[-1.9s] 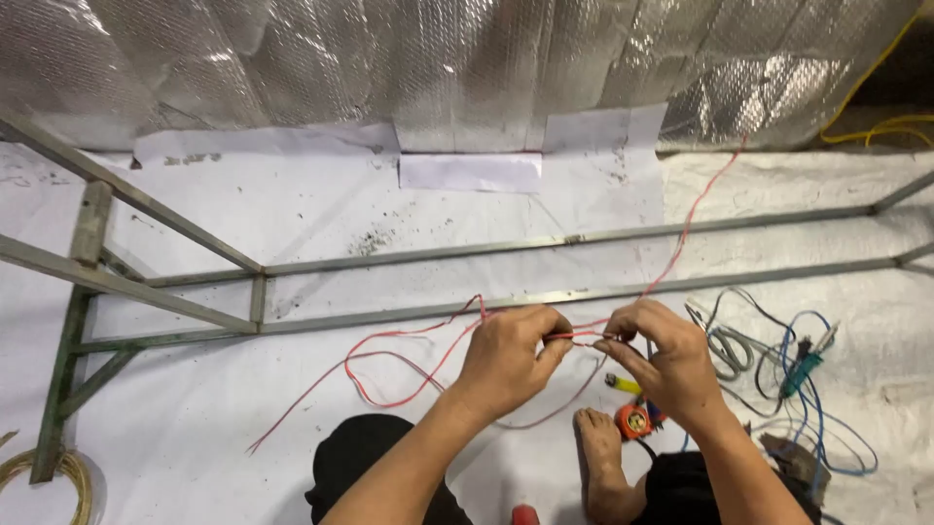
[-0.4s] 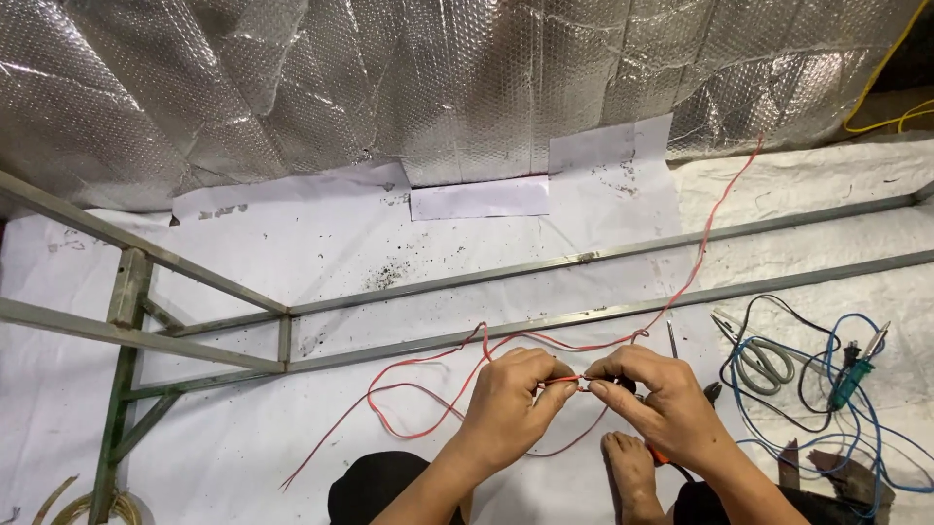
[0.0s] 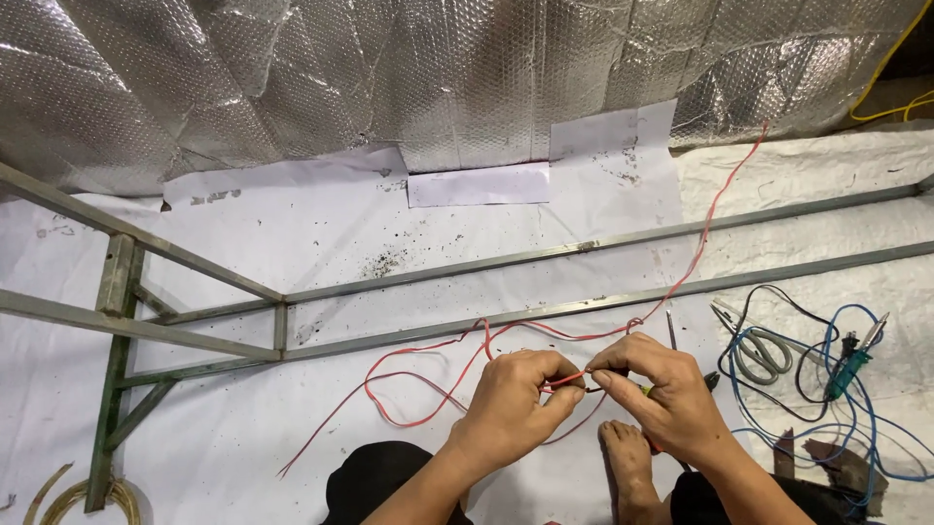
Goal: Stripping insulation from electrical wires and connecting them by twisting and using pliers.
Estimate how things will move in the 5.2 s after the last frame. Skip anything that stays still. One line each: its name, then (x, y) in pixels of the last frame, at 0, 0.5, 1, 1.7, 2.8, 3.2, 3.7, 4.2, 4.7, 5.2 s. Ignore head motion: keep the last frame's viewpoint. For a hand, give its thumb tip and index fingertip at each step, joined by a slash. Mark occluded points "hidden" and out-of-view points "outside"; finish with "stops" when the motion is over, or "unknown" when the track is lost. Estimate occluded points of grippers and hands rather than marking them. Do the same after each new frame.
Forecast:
red and black electrical wire: (563, 379) (554, 365) (556, 367) (555, 365) (560, 371) (567, 362) (569, 374) (567, 380) (560, 382) (549, 393)
left hand: (576, 389)/(577, 390) (565, 372)/(568, 376) (569, 376)/(572, 380) (569, 371)/(571, 374) (573, 378)/(571, 381) (574, 366)/(565, 379) (581, 380)/(577, 385) (575, 387)/(577, 391) (567, 386)/(562, 395) (560, 408)/(553, 408)
right hand: (596, 374)/(591, 378) (591, 371)/(581, 360) (587, 372)/(580, 367) (594, 371)/(583, 358) (579, 381)/(579, 374) (582, 384)/(583, 367) (592, 372)/(591, 363) (589, 371)/(594, 372) (588, 363)/(586, 373) (564, 383)/(571, 387)

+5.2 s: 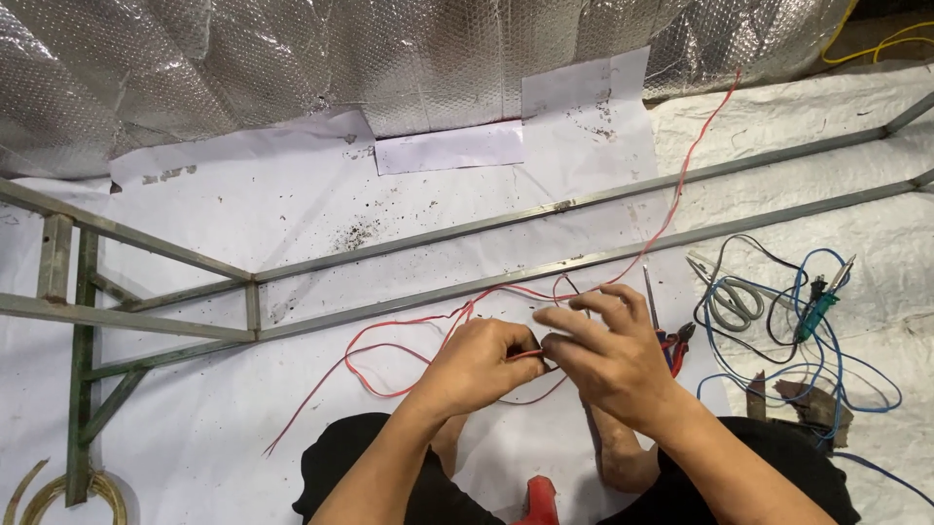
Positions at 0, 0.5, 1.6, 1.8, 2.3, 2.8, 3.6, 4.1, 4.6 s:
red and black electrical wire: (525, 354) (539, 317) (550, 318) (551, 318) (548, 331) (549, 321) (548, 320) (544, 307) (550, 312)
left hand: (537, 368)/(530, 369) (537, 331)/(538, 327) (556, 324)/(553, 317) (556, 325)/(553, 316) (551, 319)/(551, 326) (549, 319)/(547, 326) (548, 317)/(542, 320) (537, 302)/(536, 317) (546, 313)/(545, 322)
right hand: (540, 342)/(547, 347) (568, 337)/(559, 341) (566, 330)/(564, 337) (566, 326)/(562, 328) (559, 335)/(559, 347) (558, 339)/(556, 350) (558, 333)/(557, 346) (556, 331)/(559, 350) (560, 330)/(567, 349)

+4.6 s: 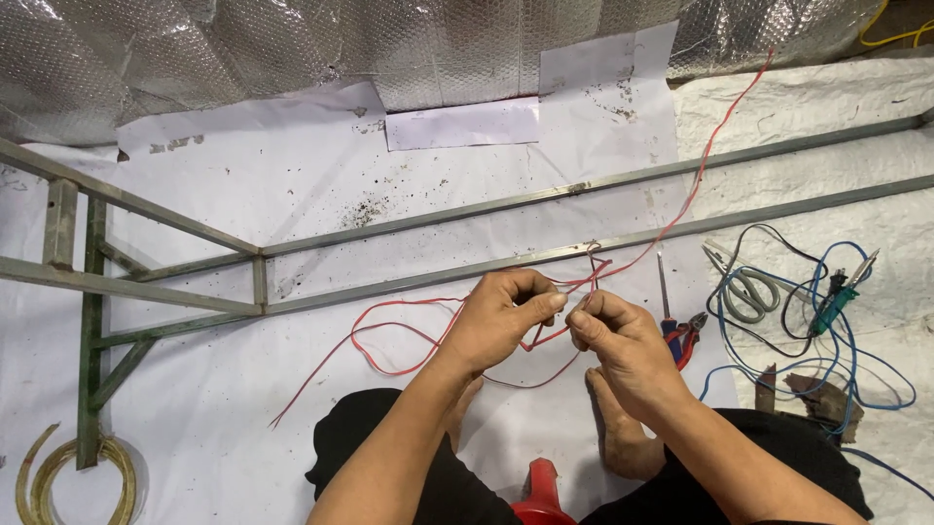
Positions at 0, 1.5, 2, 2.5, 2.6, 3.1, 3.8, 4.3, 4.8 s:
red and black electrical wire: (566, 296) (527, 257) (534, 258) (554, 276) (545, 278) (513, 278) (524, 271) (522, 260) (534, 272)
left hand: (562, 296)/(561, 306) (523, 254)/(527, 261) (531, 263)/(534, 270) (545, 279)/(551, 289) (537, 281)/(542, 286) (496, 285)/(499, 278) (501, 254)/(498, 233) (504, 245)/(507, 249) (566, 295)/(567, 284)
right hand: (575, 315)/(581, 334) (708, 378)/(692, 378) (689, 384)/(662, 379) (673, 284)/(653, 252) (629, 264)/(615, 226) (554, 262)/(547, 269) (559, 264)/(553, 263) (563, 278)/(554, 276) (576, 258)/(561, 243)

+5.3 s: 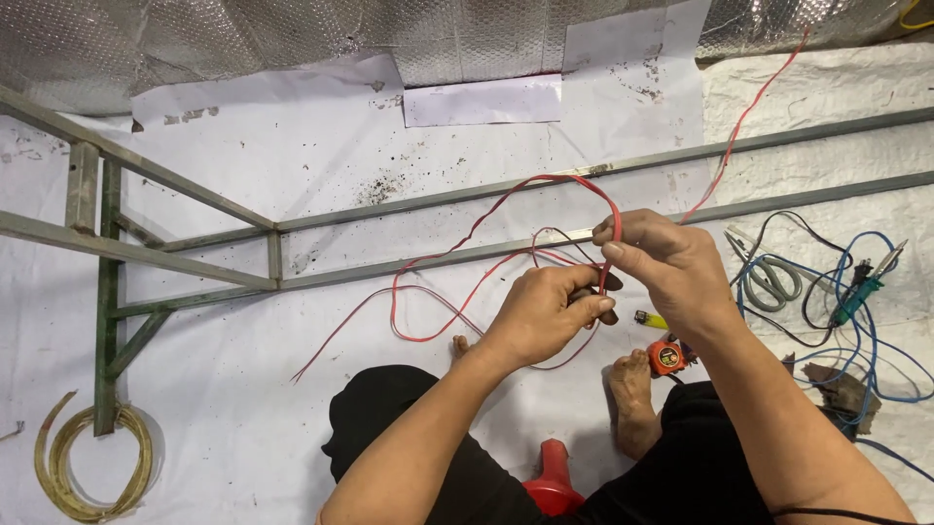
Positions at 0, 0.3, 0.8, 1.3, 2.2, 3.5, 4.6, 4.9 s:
red and black electrical wire: (604, 271) (607, 274) (602, 282) (554, 281) (597, 250) (554, 275) (540, 249) (558, 284)
left hand: (610, 302)/(612, 298) (608, 301)/(623, 311) (597, 313)/(599, 318) (539, 228)/(552, 219) (597, 266)/(594, 275) (565, 306)/(599, 304) (384, 232)/(352, 163) (529, 245)/(529, 246)
right hand: (603, 245)/(598, 244) (625, 238)/(594, 221) (588, 258)/(592, 254) (566, 314)/(552, 317) (595, 253)/(579, 259) (644, 233)/(617, 236) (767, 177)/(751, 172) (697, 179)/(680, 182)

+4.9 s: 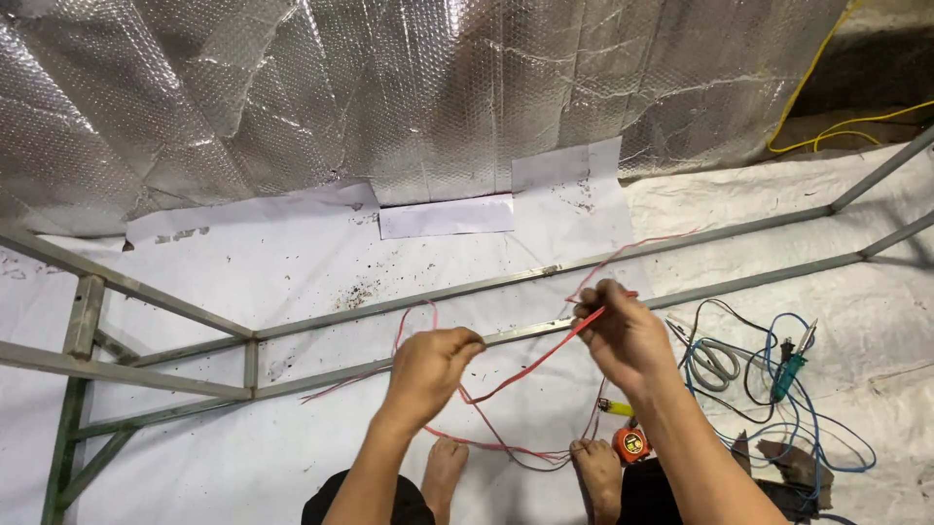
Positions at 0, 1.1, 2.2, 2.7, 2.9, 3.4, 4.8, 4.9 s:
red and black electrical wire: (511, 379) (541, 359) (507, 370) (524, 397) (522, 399) (516, 400) (513, 392) (520, 386)
left hand: (481, 347)/(483, 347) (546, 368)/(541, 374) (517, 322)/(528, 321) (554, 356)/(564, 356) (548, 348)/(561, 345) (529, 334)/(543, 332) (533, 348)/(545, 348) (527, 343)/(536, 345)
right hand: (614, 285)/(601, 287) (561, 291)/(545, 293) (538, 346)/(527, 338) (557, 348)/(551, 341) (557, 346)/(556, 337) (541, 348)/(544, 343) (696, 283)/(680, 276) (723, 299)/(711, 301)

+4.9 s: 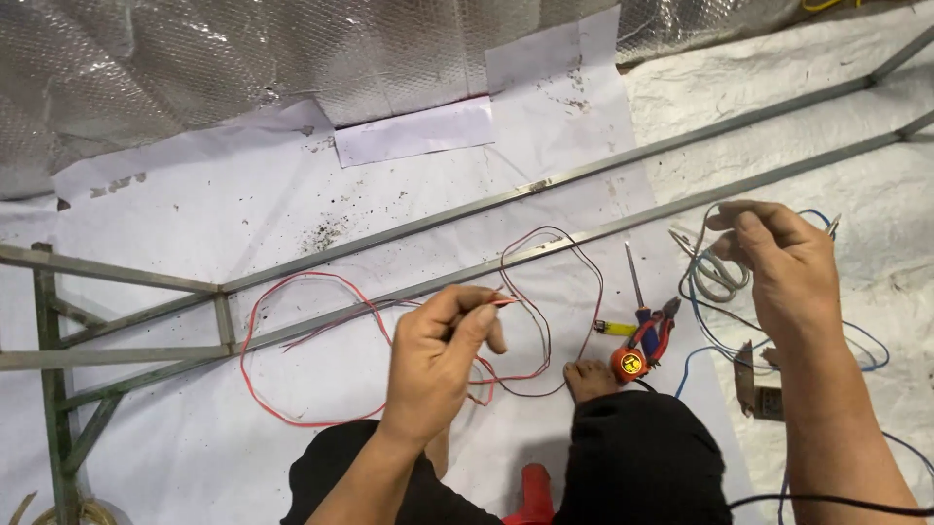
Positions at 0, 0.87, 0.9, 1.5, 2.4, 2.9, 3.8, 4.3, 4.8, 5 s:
red and black electrical wire: (485, 362) (498, 310) (496, 311) (466, 383) (451, 400) (452, 403) (456, 407) (475, 411) (477, 395) (473, 388)
red and black handled pliers: (657, 330) (658, 321) (659, 322) (746, 281) (523, 323) (529, 333) (534, 331) (544, 303) (562, 306) (555, 313)
left hand: (489, 309)/(502, 307) (475, 296)/(477, 298) (475, 296)/(477, 299) (485, 311)/(496, 314) (477, 326)/(486, 322) (487, 341)/(492, 345) (495, 337)/(499, 341) (510, 295)/(516, 305) (498, 297)/(524, 292) (497, 305)/(513, 297)
right hand: (739, 213)/(724, 216) (639, 343)/(650, 351) (642, 345)/(653, 354) (683, 322)/(681, 272) (547, 341)/(506, 308) (542, 341)/(506, 311) (554, 337)/(553, 349) (554, 324)/(546, 329) (573, 331)/(561, 316) (567, 327)/(557, 319)

